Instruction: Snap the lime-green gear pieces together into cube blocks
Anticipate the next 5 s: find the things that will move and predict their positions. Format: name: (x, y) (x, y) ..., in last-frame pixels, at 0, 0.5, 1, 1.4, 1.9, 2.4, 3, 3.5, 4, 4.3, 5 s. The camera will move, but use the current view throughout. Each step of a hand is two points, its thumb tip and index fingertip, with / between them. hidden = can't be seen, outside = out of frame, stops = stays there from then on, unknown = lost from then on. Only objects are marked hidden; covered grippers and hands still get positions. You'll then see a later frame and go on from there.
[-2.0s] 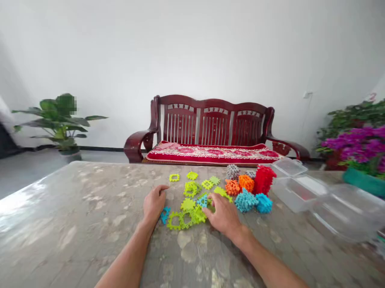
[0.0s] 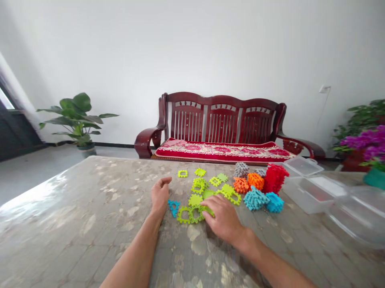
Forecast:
bright blue triangular gear piece: (174, 208) (170, 206) (172, 207) (195, 197) (223, 202) (225, 200) (278, 193) (275, 197) (275, 197) (275, 197) hidden
left hand: (167, 185)/(171, 179) (166, 183)/(168, 177) (168, 183)/(170, 177) (169, 184)/(173, 178) (172, 186)/(176, 181) (172, 185)/(176, 181) (172, 185)/(175, 181) (172, 185)/(176, 181) (171, 186)/(176, 182) stops
right hand: (205, 211)/(200, 208) (173, 210)/(172, 205) (175, 214)/(174, 205) (200, 198)/(196, 197) (231, 207)/(227, 197) (235, 206)/(228, 199) (286, 202)/(288, 191) (274, 201)/(269, 194) (219, 206)/(218, 194) (213, 202)/(212, 193) (221, 178)/(217, 176)

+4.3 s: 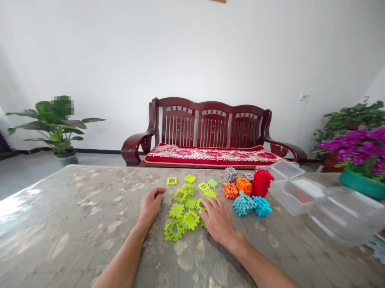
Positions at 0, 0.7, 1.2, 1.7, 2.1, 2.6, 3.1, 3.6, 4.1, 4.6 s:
lime solid gear square: (211, 194) (211, 194) (211, 194) (208, 193) (206, 193) (206, 187) (198, 183) (206, 184) (209, 186) hidden
lime open gear frame: (217, 204) (217, 204) (217, 204) (217, 204) (217, 204) (217, 204) (217, 204) (217, 204) (212, 205) (208, 184)
right hand: (202, 210)/(202, 200) (211, 184)/(207, 182) (203, 186)/(201, 179) (203, 187)/(204, 182) (214, 192)/(210, 188) (210, 191)/(210, 183) (200, 186)/(199, 180) (208, 186)/(208, 181) (220, 210)/(210, 201) (217, 187)/(204, 177)

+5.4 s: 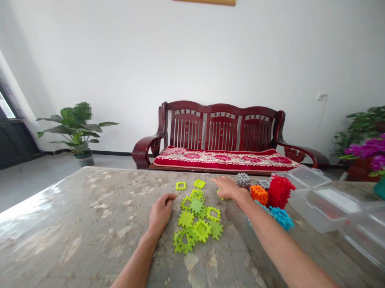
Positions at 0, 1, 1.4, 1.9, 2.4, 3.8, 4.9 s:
lime solid gear square: (200, 184) (206, 181) (208, 191) (221, 188) (222, 191) (225, 191) hidden
lime open gear frame: (214, 214) (214, 214) (214, 214) (214, 214) (214, 214) (218, 213) (222, 191)
right hand: (221, 193)/(210, 181) (209, 183)/(204, 181) (210, 198)/(204, 187) (224, 194)/(214, 183) (227, 200)/(215, 184) (225, 218)/(211, 205) (228, 198)/(217, 180)

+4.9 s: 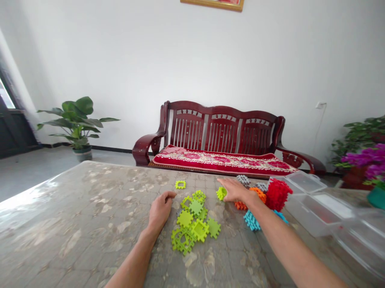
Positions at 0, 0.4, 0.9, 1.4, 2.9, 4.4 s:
lime open gear frame: (180, 185) (180, 185) (180, 185) (181, 187) (223, 191) (223, 191)
left hand: (168, 200)/(175, 196) (169, 200)/(175, 196) (168, 200)/(175, 196) (167, 200)/(174, 195) (180, 199)/(184, 197) (188, 246)/(187, 207)
right hand: (226, 199)/(216, 181) (225, 199)/(214, 183) (195, 191)/(189, 184) (182, 190)/(179, 183) (207, 221)/(206, 206) (206, 207)/(197, 197)

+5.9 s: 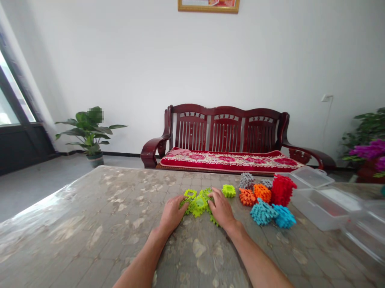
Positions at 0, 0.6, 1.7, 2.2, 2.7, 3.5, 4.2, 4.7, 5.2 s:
lime open gear frame: (205, 194) (205, 194) (205, 194) (206, 192) (204, 192) (229, 186) (227, 189) (225, 189) (228, 187)
left hand: (187, 204)/(189, 201) (185, 203)/(189, 194) (181, 196)/(178, 187) (180, 198)/(181, 189) (180, 199)/(182, 190) (181, 198)/(184, 193) (181, 199)/(185, 195) (180, 199)/(184, 193) (184, 201)/(189, 196)
right hand: (211, 201)/(207, 197) (206, 204)/(202, 198) (210, 197)/(209, 190) (215, 196)/(210, 190) (206, 197)/(205, 187) (232, 189)/(229, 174) (230, 198)/(222, 179) (230, 197)/(219, 180) (192, 195)/(194, 192)

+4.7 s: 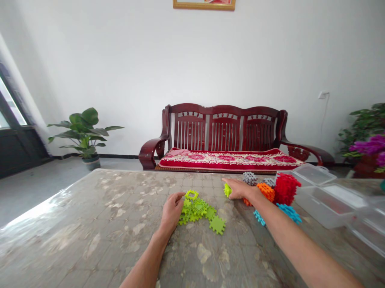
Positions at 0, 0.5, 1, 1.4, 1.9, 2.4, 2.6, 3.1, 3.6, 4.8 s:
lime open gear frame: (191, 194) (192, 193) (202, 188) (204, 191) (217, 184) (230, 187) stops
grey triangular gear piece: hidden hidden (192, 197) (192, 197) (192, 197) (192, 197) (192, 197) (194, 197) (195, 196) (209, 193)
left hand: (181, 201)/(185, 195) (186, 203)/(191, 198) (184, 203)/(188, 197) (184, 203)/(188, 199) (183, 203)/(187, 197) (183, 202)/(187, 197) (189, 204)/(187, 196) (193, 211)/(188, 198) (193, 211)/(189, 200) (189, 201)/(189, 197)
right hand: (232, 197)/(221, 180) (193, 197)/(196, 193) (208, 190)/(203, 187) (207, 199)/(202, 185) (218, 188)/(214, 176) (233, 188)/(227, 176) (221, 190)/(215, 183) (197, 193)/(197, 197) (192, 201)/(190, 201) (214, 200)/(206, 190)

